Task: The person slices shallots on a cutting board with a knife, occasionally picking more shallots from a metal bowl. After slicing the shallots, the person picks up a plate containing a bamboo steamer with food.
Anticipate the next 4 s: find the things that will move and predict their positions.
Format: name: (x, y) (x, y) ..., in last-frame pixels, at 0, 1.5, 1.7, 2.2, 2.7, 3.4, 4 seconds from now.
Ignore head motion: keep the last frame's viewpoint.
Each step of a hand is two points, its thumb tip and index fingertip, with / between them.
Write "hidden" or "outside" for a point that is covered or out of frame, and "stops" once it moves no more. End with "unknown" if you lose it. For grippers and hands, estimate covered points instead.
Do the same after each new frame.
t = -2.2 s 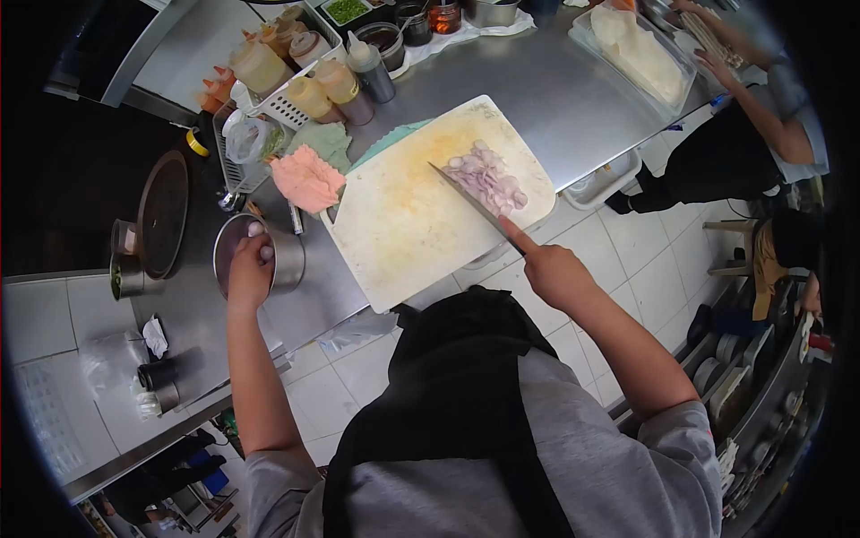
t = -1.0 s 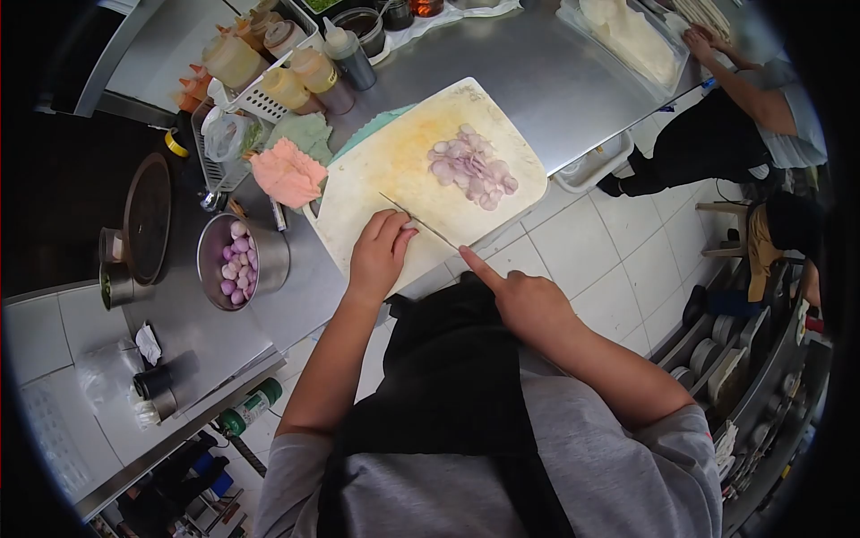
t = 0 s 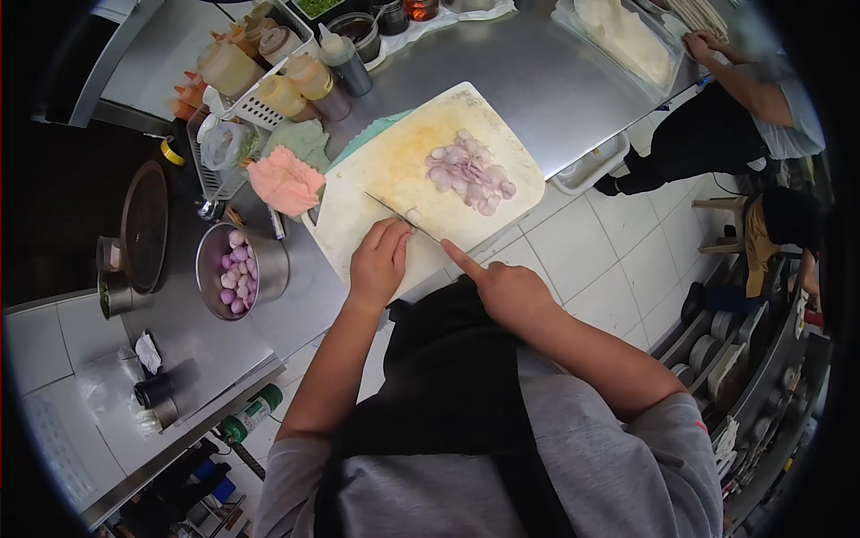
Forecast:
left hand: (404, 230)/(407, 223) (393, 236)/(397, 228) stops

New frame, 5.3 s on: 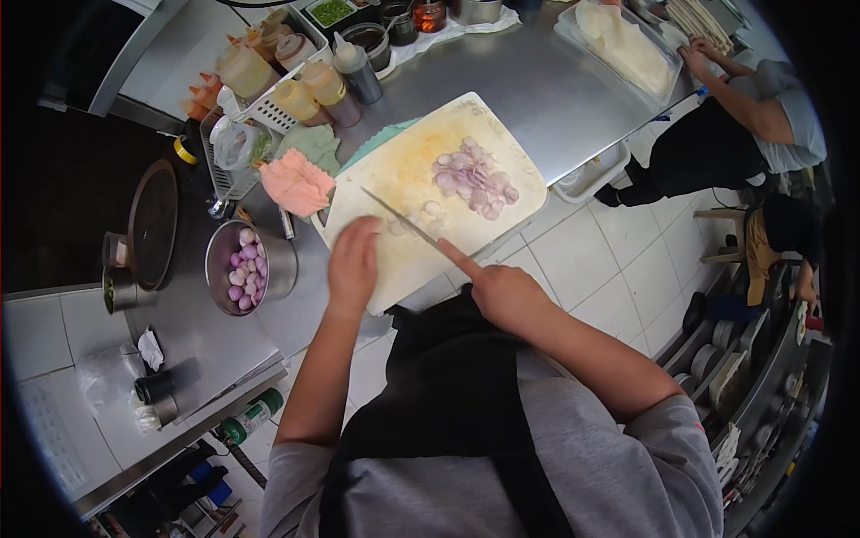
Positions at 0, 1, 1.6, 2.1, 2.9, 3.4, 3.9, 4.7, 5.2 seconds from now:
kitchen knife: (411, 226) (426, 235) (430, 237) (438, 237) (431, 236) (429, 236) (427, 236) (424, 235) (420, 227)
peeled purple shallot: hidden (391, 234) (420, 240) stops
left hand: (371, 232)/(372, 219) (395, 238)/(386, 222) (420, 242)/(417, 234) stops
right hand: (485, 288)/(445, 237) (490, 292)/(458, 244) (500, 297)/(465, 249) (505, 304)/(471, 254) (497, 303)/(462, 251) (497, 302)/(461, 252) (492, 300)/(458, 249) (493, 302)/(457, 252) (486, 290)/(451, 241)

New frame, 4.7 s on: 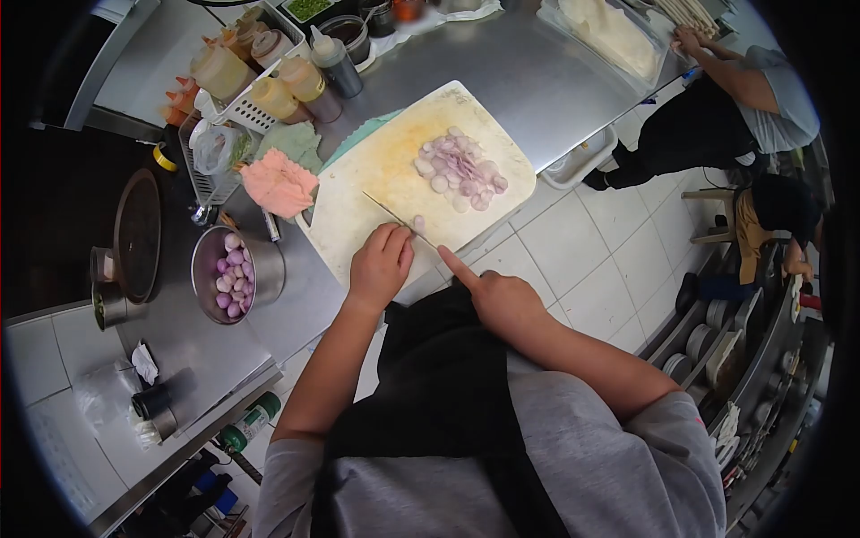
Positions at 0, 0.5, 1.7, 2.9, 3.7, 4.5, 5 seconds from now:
kitchen knife: (413, 230) (408, 222) (414, 231) (403, 226) (409, 213) (453, 199) (452, 200)
left hand: (406, 236)/(406, 230) (409, 234)/(408, 226) (404, 237)/(406, 231) (403, 240)/(405, 234) (401, 239)/(405, 228) (244, 255)/(244, 233) (246, 260)/(241, 242)
right hand: (487, 294)/(448, 245) (479, 282)/(441, 235) (485, 295)/(448, 242) (475, 292)/(439, 240) (472, 278)/(438, 227) (513, 248)/(481, 200) (507, 246)/(479, 200)

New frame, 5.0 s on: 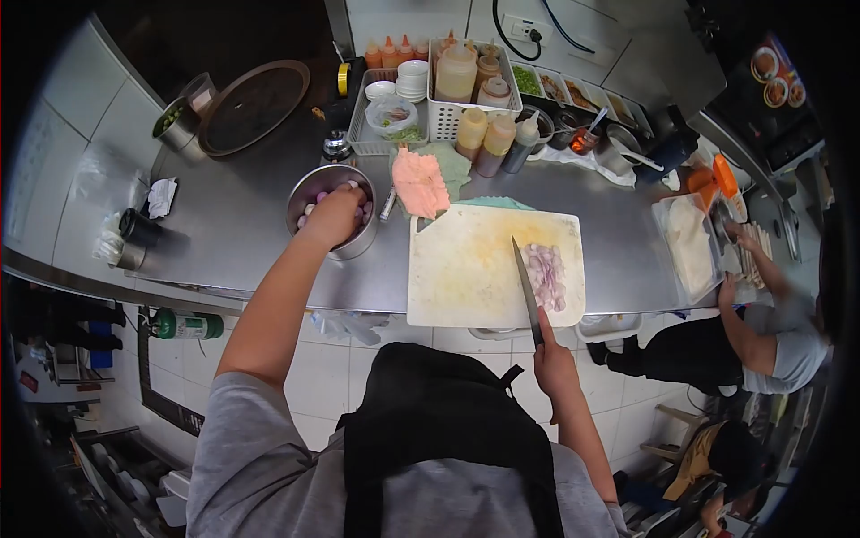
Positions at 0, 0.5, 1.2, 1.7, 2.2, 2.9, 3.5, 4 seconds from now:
kitchen knife: (528, 293) (527, 294) (526, 294) (510, 299) (506, 298) (497, 290) (496, 292) (491, 284)
left hand: (359, 212)/(365, 197) (350, 218)/(353, 188) (354, 193)/(360, 169) (488, 283)/(484, 262) (487, 279)/(488, 267) stops

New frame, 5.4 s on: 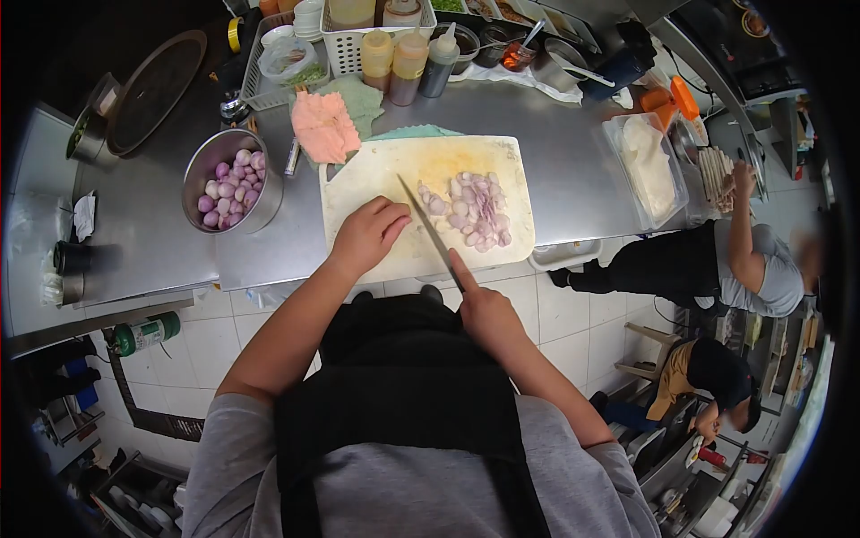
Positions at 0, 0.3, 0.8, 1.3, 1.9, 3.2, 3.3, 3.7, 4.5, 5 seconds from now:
kitchen knife: (433, 233) (418, 233) (418, 237) (422, 241) (409, 228) (403, 228) (399, 224) (407, 230) (407, 236) (405, 238)
left hand: (403, 220)/(405, 213) (394, 215)/(396, 208) (389, 223)/(393, 215) (389, 219)/(395, 212) (389, 221)/(394, 212) (385, 223)/(393, 213) stops
right hand: (468, 299)/(456, 246) (460, 299)/(444, 244) (460, 304)/(444, 252) (470, 312)/(453, 259) (456, 296)/(438, 242) (447, 291)/(427, 241) (442, 286)/(422, 235) (452, 292)/(432, 241) (449, 297)/(431, 246) (448, 297)/(432, 249)

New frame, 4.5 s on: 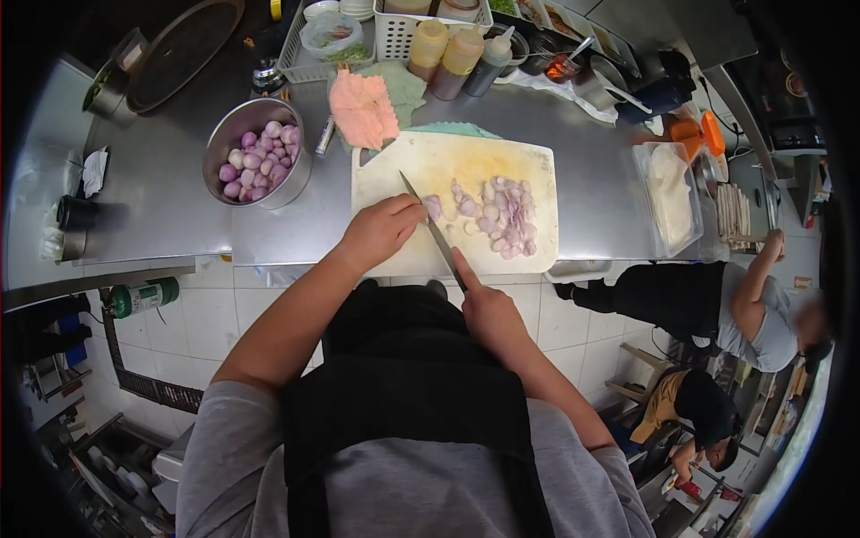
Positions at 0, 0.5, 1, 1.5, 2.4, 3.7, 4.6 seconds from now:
kitchen knife: (437, 234) (435, 235) (437, 241) (442, 247) (459, 246) (456, 243) (444, 233)
peeled purple shallot: hidden hidden hidden (395, 225) (433, 217) stops
left hand: (413, 218)/(424, 209) (412, 220)/(422, 211) (414, 220)/(423, 214) (412, 225)/(405, 200) (432, 219)/(437, 209) (422, 217)/(436, 208) (424, 218)/(431, 209)
right hand: (471, 300)/(460, 248) (469, 300)/(460, 250) (470, 303)/(461, 252) (477, 310)/(467, 259) (490, 313)/(484, 261) (495, 317)/(484, 263) (481, 304)/(471, 253)

